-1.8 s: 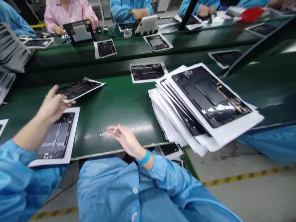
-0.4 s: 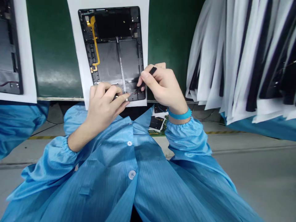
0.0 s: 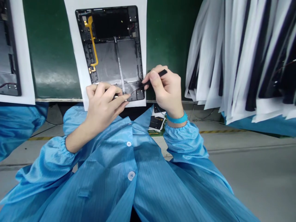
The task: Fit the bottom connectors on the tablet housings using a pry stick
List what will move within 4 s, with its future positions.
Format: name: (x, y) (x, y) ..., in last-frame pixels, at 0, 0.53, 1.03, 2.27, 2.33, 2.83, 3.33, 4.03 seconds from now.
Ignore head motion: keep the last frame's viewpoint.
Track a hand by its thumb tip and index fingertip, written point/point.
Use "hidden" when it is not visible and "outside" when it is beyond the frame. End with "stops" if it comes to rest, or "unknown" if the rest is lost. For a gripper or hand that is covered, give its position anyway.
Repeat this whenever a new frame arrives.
black pry stick: (154, 78) (152, 83) (145, 87) (143, 89) (143, 89) (140, 88) (140, 84) (145, 85)
left hand: (126, 100)/(128, 96) (126, 103)/(129, 96) (124, 104)/(123, 97) (123, 101)/(121, 97) (123, 101)/(120, 97) (123, 99)/(120, 99) (120, 101)/(125, 97) (122, 100)/(125, 96)
right hand: (152, 71)/(141, 83) (146, 80)/(141, 88) (141, 82)/(133, 94) (138, 87)/(134, 94) (138, 87)/(134, 94) (135, 87)/(129, 92) (134, 81)/(132, 90) (138, 84)/(136, 91)

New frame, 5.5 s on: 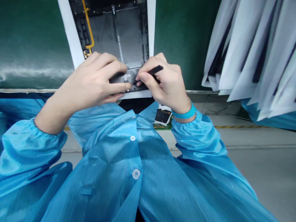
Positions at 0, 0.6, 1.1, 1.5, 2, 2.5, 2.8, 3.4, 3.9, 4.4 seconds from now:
black pry stick: (150, 73) (148, 77) (149, 74) (146, 79) (150, 75) (148, 76) (146, 79) (149, 76) (147, 78) (151, 74)
right hand: (138, 77)/(136, 82) (137, 80)/(136, 85) (139, 77)/(136, 83) (134, 83)/(133, 87) (140, 79)/(135, 83) (139, 78)/(134, 84) (135, 83)/(133, 85) (139, 78)/(135, 83) (137, 80)/(134, 84) (141, 74)/(134, 83)

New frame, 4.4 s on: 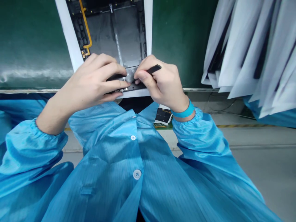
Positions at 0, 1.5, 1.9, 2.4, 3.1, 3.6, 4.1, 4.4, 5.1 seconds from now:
black pry stick: (148, 72) (161, 57) (163, 58) (174, 59) (62, 38) (97, 32) (90, 17) (138, 45) (196, 23)
black tablet housing on white sheet: (108, 31) (110, 24) (108, 28) (113, 48) outside stops
black tablet housing on white sheet: hidden hidden hidden outside outside outside hidden outside (113, 28)
left hand: (122, 91)/(128, 87) (122, 94)/(127, 86) (118, 91)/(125, 72) (71, 28)/(72, 42) outside unknown
right hand: (138, 72)/(133, 82) (153, 50)/(146, 70) (158, 51)/(148, 71) (194, 21)/(167, 59) (37, 1)/(69, 58) outside/(91, 44) outside/(87, 27) outside/(140, 38) outside/(178, 31)

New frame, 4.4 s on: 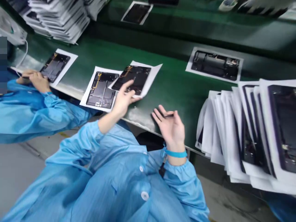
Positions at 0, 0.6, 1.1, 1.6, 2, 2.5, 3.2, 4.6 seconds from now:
black pry stick: (167, 117) (190, 120) (186, 116) (181, 123) (175, 124) (172, 125) stops
black tablet housing on white sheet: (132, 79) (157, 104) (157, 104) (160, 103) stops
left hand: (137, 90)/(133, 81) (143, 129)/(147, 126) (145, 113)/(150, 100) (153, 126)/(159, 121) (155, 127)/(157, 127) (155, 127)/(156, 128) (156, 125)/(156, 126) (155, 127)/(151, 124)
right hand: (175, 108)/(168, 115) (200, 114)/(184, 118) (194, 112)/(182, 114) (182, 119)/(170, 123) (173, 121)/(167, 125) (171, 121)/(163, 125) (168, 123)/(163, 126) (168, 123)/(163, 127)

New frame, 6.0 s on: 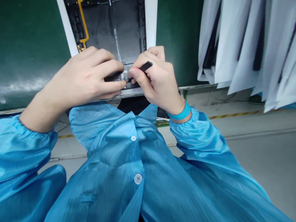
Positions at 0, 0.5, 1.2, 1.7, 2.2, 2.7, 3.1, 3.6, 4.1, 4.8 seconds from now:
black pry stick: (140, 71) (142, 68) (148, 60) (155, 55) (160, 53) (162, 56) (169, 54) (171, 50) (101, 38) (51, 55)
black tablet housing on white sheet: (108, 28) (108, 27) (107, 20) (106, 17) (106, 16) (107, 15) (111, 13) (95, 37) (40, 35) outside
left hand: (122, 89)/(120, 87) (116, 91)/(119, 83) (122, 92)/(121, 85) (122, 93)/(127, 85) (124, 93)/(125, 85) (130, 90)/(130, 81) (118, 77)/(118, 56) (65, 2)/(69, 21) (27, 2)/(32, 15) outside
right hand: (132, 69)/(131, 81) (133, 63)/(132, 77) (140, 53)/(135, 71) (148, 47)/(142, 69) (151, 42)/(143, 66) (156, 43)/(144, 65) (171, 32)/(151, 62) outside/(166, 42) outside/(97, 27) outside/(60, 55)

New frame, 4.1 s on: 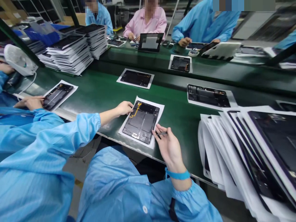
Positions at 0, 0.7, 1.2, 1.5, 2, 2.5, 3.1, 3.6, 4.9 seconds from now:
black pry stick: (161, 133) (145, 129) (173, 143) (173, 142) (179, 148) (177, 149) (169, 135) (156, 107) (193, 148)
black tablet housing on white sheet: (141, 121) (110, 110) (110, 110) (110, 110) (110, 110) (110, 110) (110, 110) (110, 110) hidden
black tablet housing on white sheet: (136, 78) (136, 78) (133, 78) (132, 78) (146, 131) (146, 132) (145, 127) (139, 107) (158, 108)
left hand: (135, 108)/(133, 109) (119, 76)/(115, 75) unknown
right hand: (167, 124)/(160, 129) (155, 123)/(144, 129) (182, 135)/(172, 143) (179, 134)/(169, 140) (187, 139)/(177, 144) (185, 138)/(176, 145) (173, 124)/(162, 129) (163, 97)/(154, 103) (199, 143)/(180, 145)

